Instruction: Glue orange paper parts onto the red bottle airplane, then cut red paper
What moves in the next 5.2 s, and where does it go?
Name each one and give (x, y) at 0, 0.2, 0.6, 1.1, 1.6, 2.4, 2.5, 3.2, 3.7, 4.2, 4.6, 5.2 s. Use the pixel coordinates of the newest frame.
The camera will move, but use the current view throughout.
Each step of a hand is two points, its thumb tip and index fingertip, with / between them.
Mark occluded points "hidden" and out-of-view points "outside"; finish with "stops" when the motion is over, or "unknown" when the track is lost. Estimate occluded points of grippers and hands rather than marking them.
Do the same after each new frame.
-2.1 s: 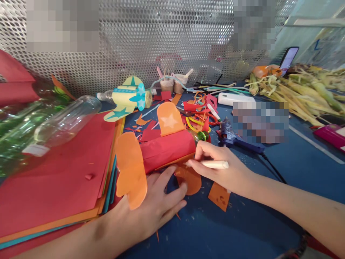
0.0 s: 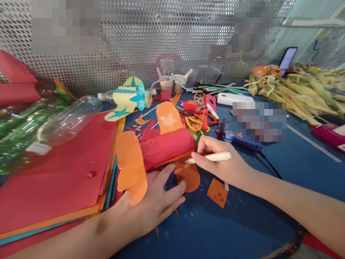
right hand: (192, 156)/(204, 159) (190, 156)/(201, 159) (190, 158)/(202, 161) (191, 159)/(203, 161) (189, 162)/(202, 163) stops

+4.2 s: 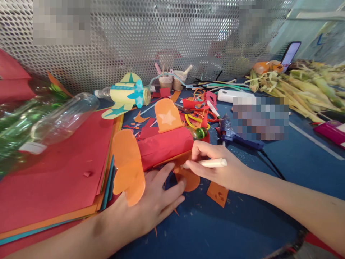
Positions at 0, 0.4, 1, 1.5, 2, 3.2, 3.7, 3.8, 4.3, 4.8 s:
right hand: (187, 164)/(199, 165) (188, 164)/(201, 166) (188, 162)/(200, 163) (188, 160)/(201, 162) (189, 162)/(202, 163) (191, 158)/(203, 161) stops

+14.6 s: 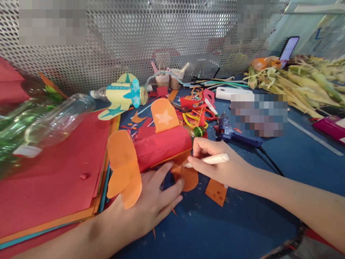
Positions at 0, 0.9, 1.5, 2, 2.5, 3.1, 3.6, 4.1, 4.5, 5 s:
white marker pen: (206, 160) (219, 159) (221, 151) (208, 156) (207, 158) (207, 160) (206, 160) (207, 160) (203, 159) (203, 158)
left hand: (175, 194)/(180, 182) (182, 201)/(184, 185) (176, 192)/(177, 179) (176, 194)/(180, 182) (177, 195)/(181, 181) (175, 195)/(180, 182) (175, 194)/(180, 181) (174, 192)/(180, 178) (172, 192)/(179, 178) (171, 191)/(179, 178)
right hand: (190, 160)/(203, 162) (198, 153)/(213, 165) (199, 143)/(211, 158) (191, 157)/(201, 159) (190, 159)/(200, 162) (190, 160)/(200, 162) (191, 161)/(200, 164) (190, 161)/(201, 162) stops

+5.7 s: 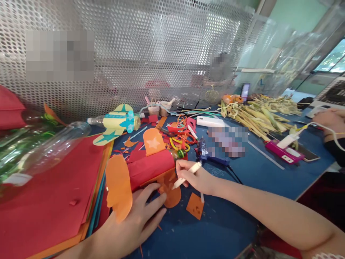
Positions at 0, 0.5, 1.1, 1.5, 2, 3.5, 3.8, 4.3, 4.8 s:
white marker pen: (187, 176) (192, 171) (190, 173) stops

